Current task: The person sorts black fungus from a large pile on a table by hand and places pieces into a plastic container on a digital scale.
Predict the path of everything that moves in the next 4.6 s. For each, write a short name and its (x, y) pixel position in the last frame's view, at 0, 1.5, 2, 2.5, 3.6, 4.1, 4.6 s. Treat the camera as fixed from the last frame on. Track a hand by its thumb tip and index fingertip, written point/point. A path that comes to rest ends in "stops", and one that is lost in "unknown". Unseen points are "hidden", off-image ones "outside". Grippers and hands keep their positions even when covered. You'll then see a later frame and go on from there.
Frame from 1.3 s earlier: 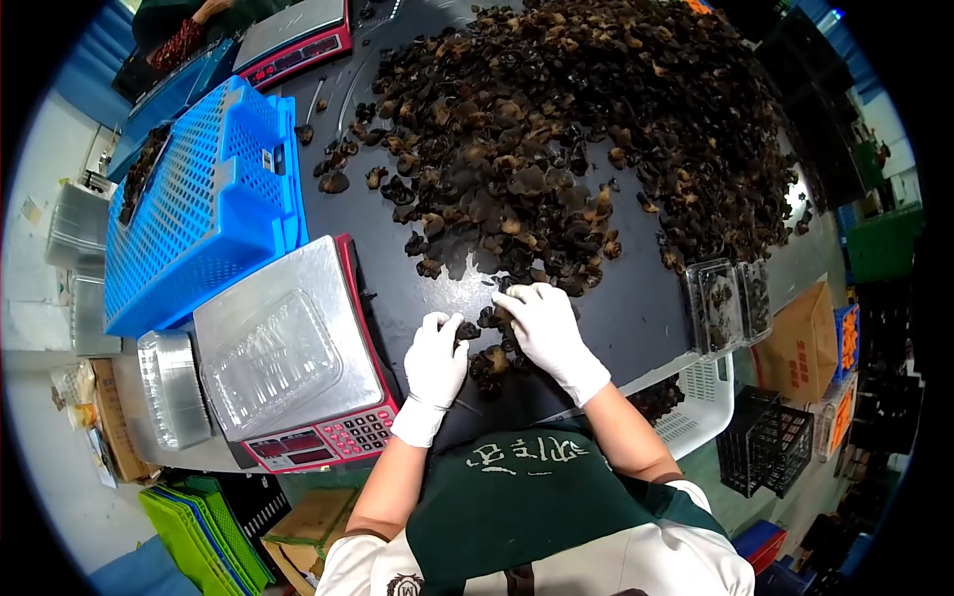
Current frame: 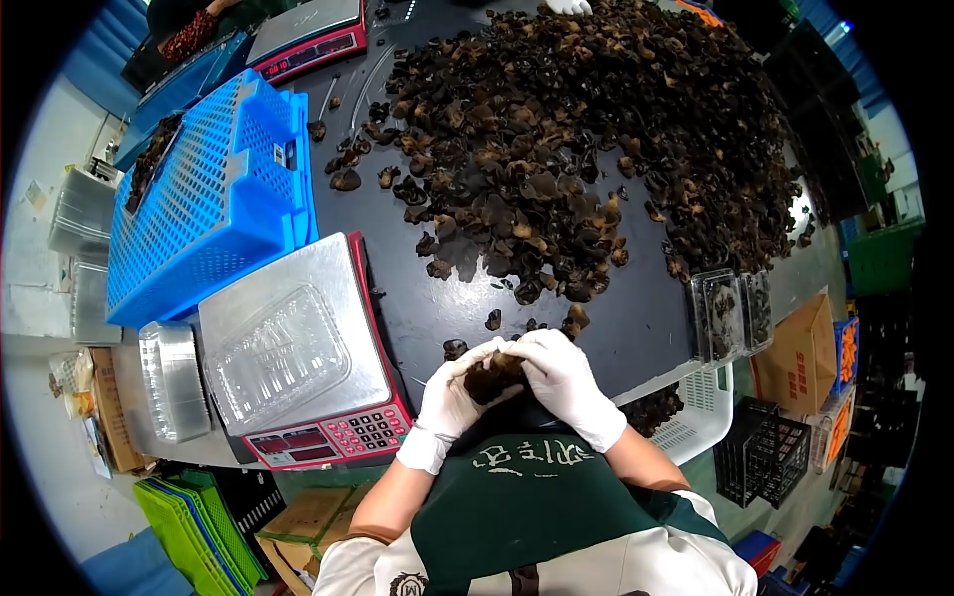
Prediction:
handful of black fungus: (493, 378) (270, 352) stops
handful of black fungus: hidden (501, 365) (501, 365) (501, 365) (469, 358) (454, 365) (454, 368)
left hand: (468, 356)/(495, 339) (482, 395)/(468, 339) (511, 391)/(482, 325) (501, 401)/(459, 334) (482, 368)/(469, 335) (419, 354)/(454, 335) (424, 356)/(454, 337)
right hand: (526, 363)/(508, 348) (537, 335)/(528, 319) (592, 359)/(593, 342) (548, 335)/(548, 327) (552, 362)/(551, 324) (619, 397)/(606, 378) (516, 368)/(510, 340)

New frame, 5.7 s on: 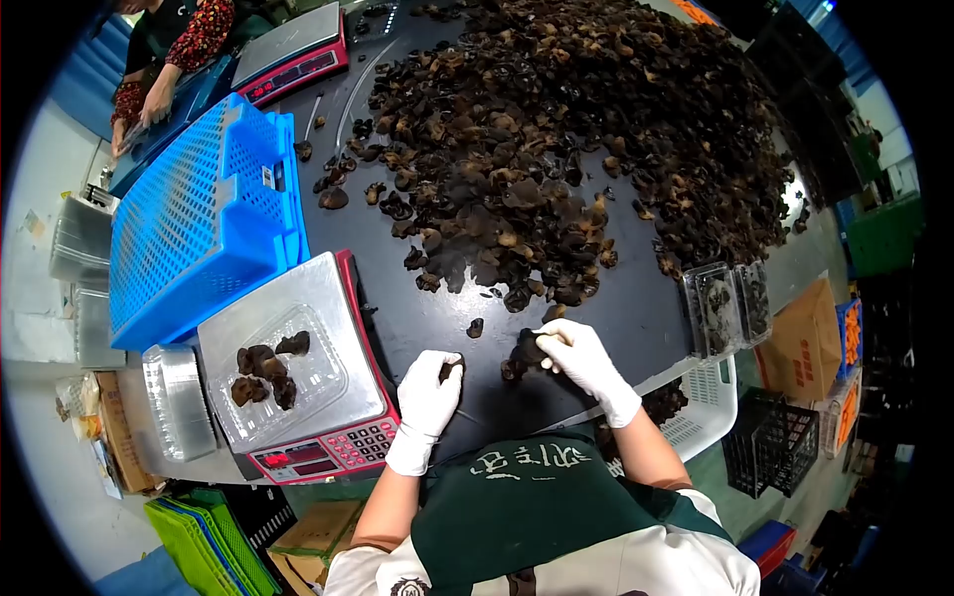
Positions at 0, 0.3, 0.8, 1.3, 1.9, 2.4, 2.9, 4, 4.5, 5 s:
handful of black fungus: (447, 371) (450, 371) (477, 391) (465, 357) (509, 350) (488, 411) (486, 409) (267, 404) stops
brown fungus clump: hidden hidden hidden hidden hidden hidden hidden (525, 357) (566, 354) (576, 351)
left hand: (455, 366)/(452, 362) (467, 360)/(468, 359) (473, 371)/(484, 358) (489, 356)/(491, 350) (526, 339)/(534, 332) (489, 378)/(506, 365) (483, 375)/(498, 364) (445, 399)/(435, 365) (538, 431)/(548, 403) (506, 346)/(512, 324)
right hand: (540, 341)/(533, 338) (582, 334)/(583, 329) (545, 324)/(549, 299) (548, 330)/(543, 320) (559, 343)/(550, 334) (493, 397)/(494, 375) (504, 412)/(491, 397) (521, 360)/(511, 341) (564, 358)/(547, 330) (569, 358)/(558, 333)

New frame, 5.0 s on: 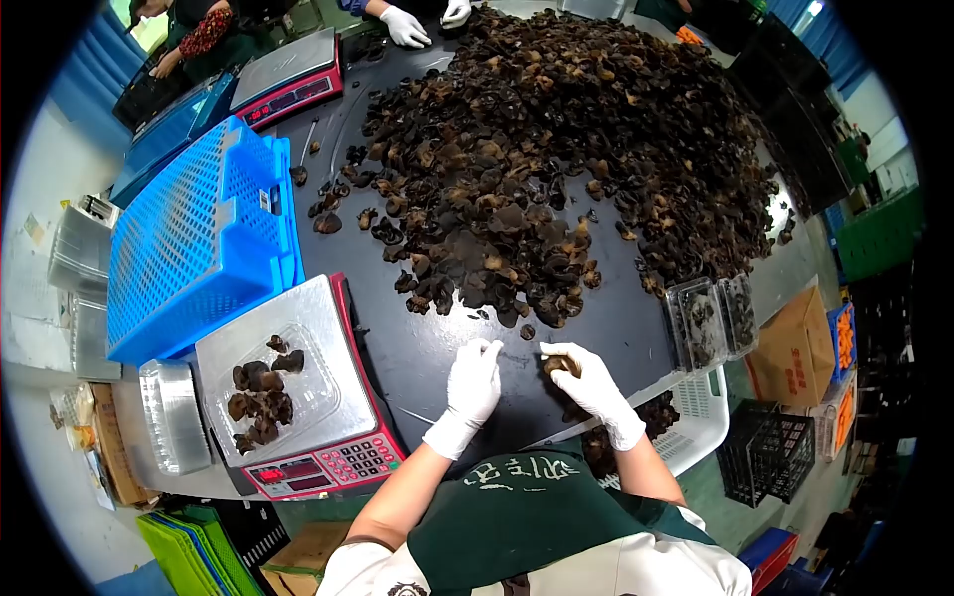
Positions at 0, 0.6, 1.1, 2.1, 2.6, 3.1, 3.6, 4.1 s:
large pile of black fungus: (555, 152) (555, 152) (555, 152) (555, 152) (584, 141) (649, 122) (641, 131) (668, 142)
left hand: (493, 365)/(498, 344) (530, 358)/(524, 314) (537, 413)/(549, 394) (507, 417)/(514, 399) unknown
right hand: (553, 375)/(543, 352) (602, 428)/(604, 420) (604, 421)/(604, 409) (683, 278)/(705, 245) unknown

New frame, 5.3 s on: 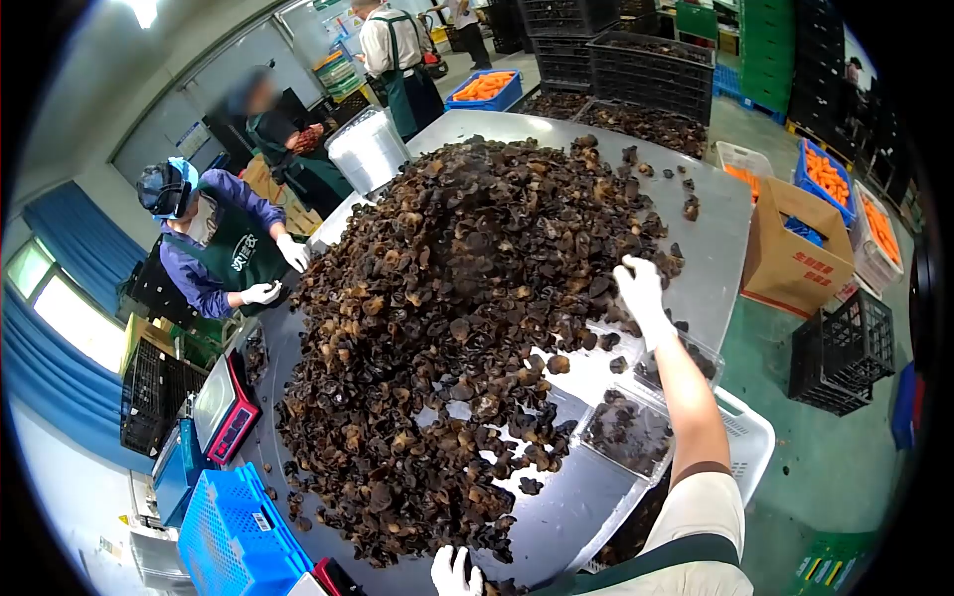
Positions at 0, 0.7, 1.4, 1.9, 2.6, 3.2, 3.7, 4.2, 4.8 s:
large pile of black fungus: (455, 308) (452, 310) (441, 311) (426, 319) (413, 349) (419, 336) (404, 350) (420, 347) (414, 359)
right hand: (618, 271)/(627, 261) (512, 304)/(520, 291) (573, 286)/(571, 278) (423, 361)/(425, 330) (553, 304)/(562, 284) (410, 410)/(410, 377) (391, 522)/(369, 496) (544, 396)/(521, 371) (523, 370)/(515, 353)

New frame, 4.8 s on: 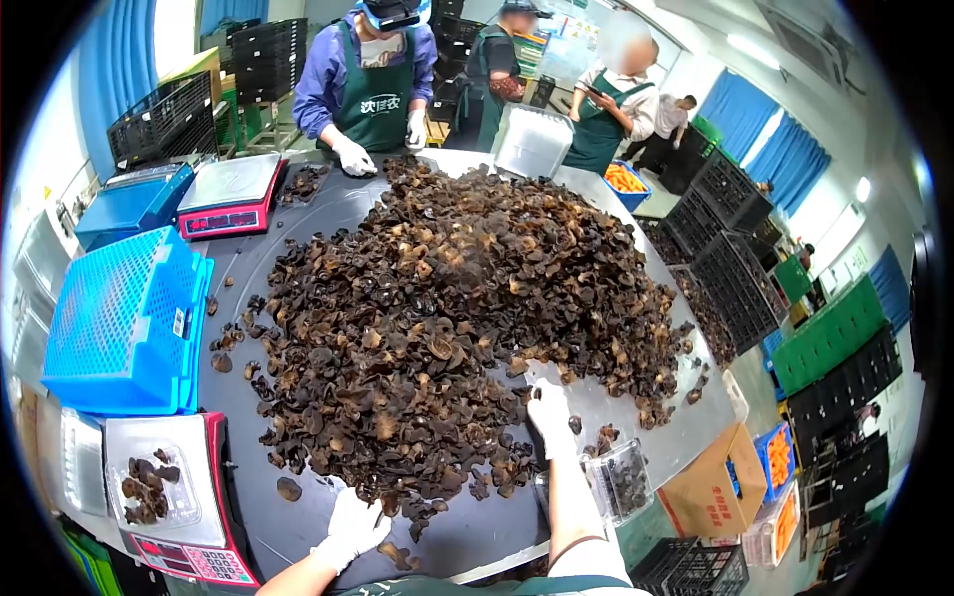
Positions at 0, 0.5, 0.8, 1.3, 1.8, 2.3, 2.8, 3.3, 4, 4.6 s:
right hand: (532, 401)/(533, 385) (544, 407)/(537, 391) (545, 424)/(531, 399) (540, 408)/(530, 381) (542, 413)/(532, 387) (538, 399)/(530, 375) (546, 400)/(533, 376) (544, 415)/(532, 390) (548, 424)/(538, 395) (541, 414)/(532, 393)

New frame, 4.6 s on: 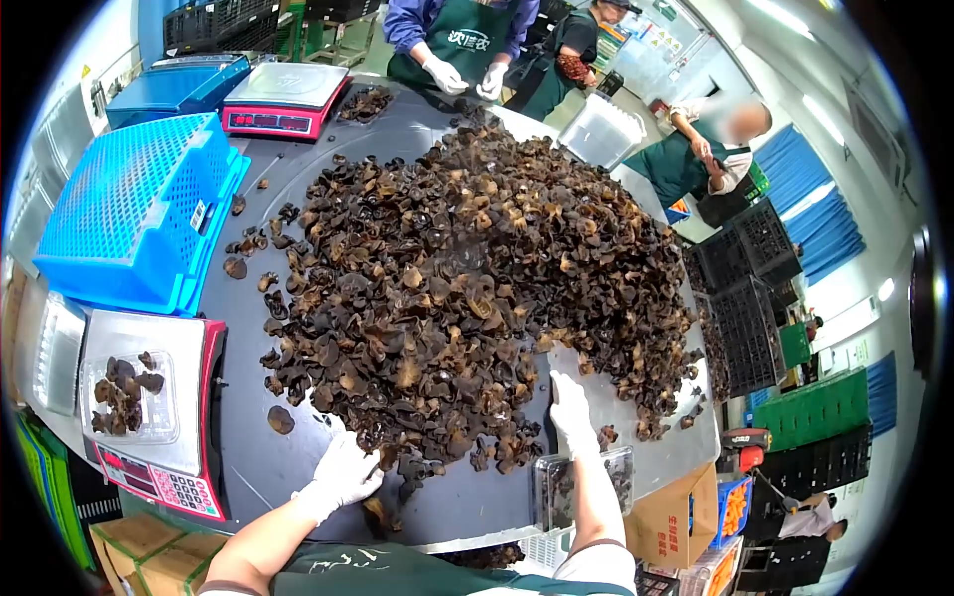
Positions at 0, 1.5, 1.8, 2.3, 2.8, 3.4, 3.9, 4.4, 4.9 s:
large pile of black fungus: (468, 286) (512, 277) (487, 268) (519, 272) (561, 283) (549, 273) (565, 279) (523, 275) (538, 267)
left hand: (379, 474)/(376, 454) (376, 474)/(378, 452) (380, 470)/(385, 450) (376, 475)/(363, 457) (366, 472)/(351, 451) (371, 474)/(352, 448) (367, 474)/(351, 446) (370, 475)/(353, 448) (371, 475)/(353, 455)
right hand: (555, 398)/(552, 375) (367, 378)/(377, 332) (520, 416)/(534, 402) (374, 362)/(389, 331) (631, 373)/(633, 368) (595, 285)/(585, 281) (399, 308)/(398, 250) (638, 378)/(638, 376) (560, 289)/(549, 285)

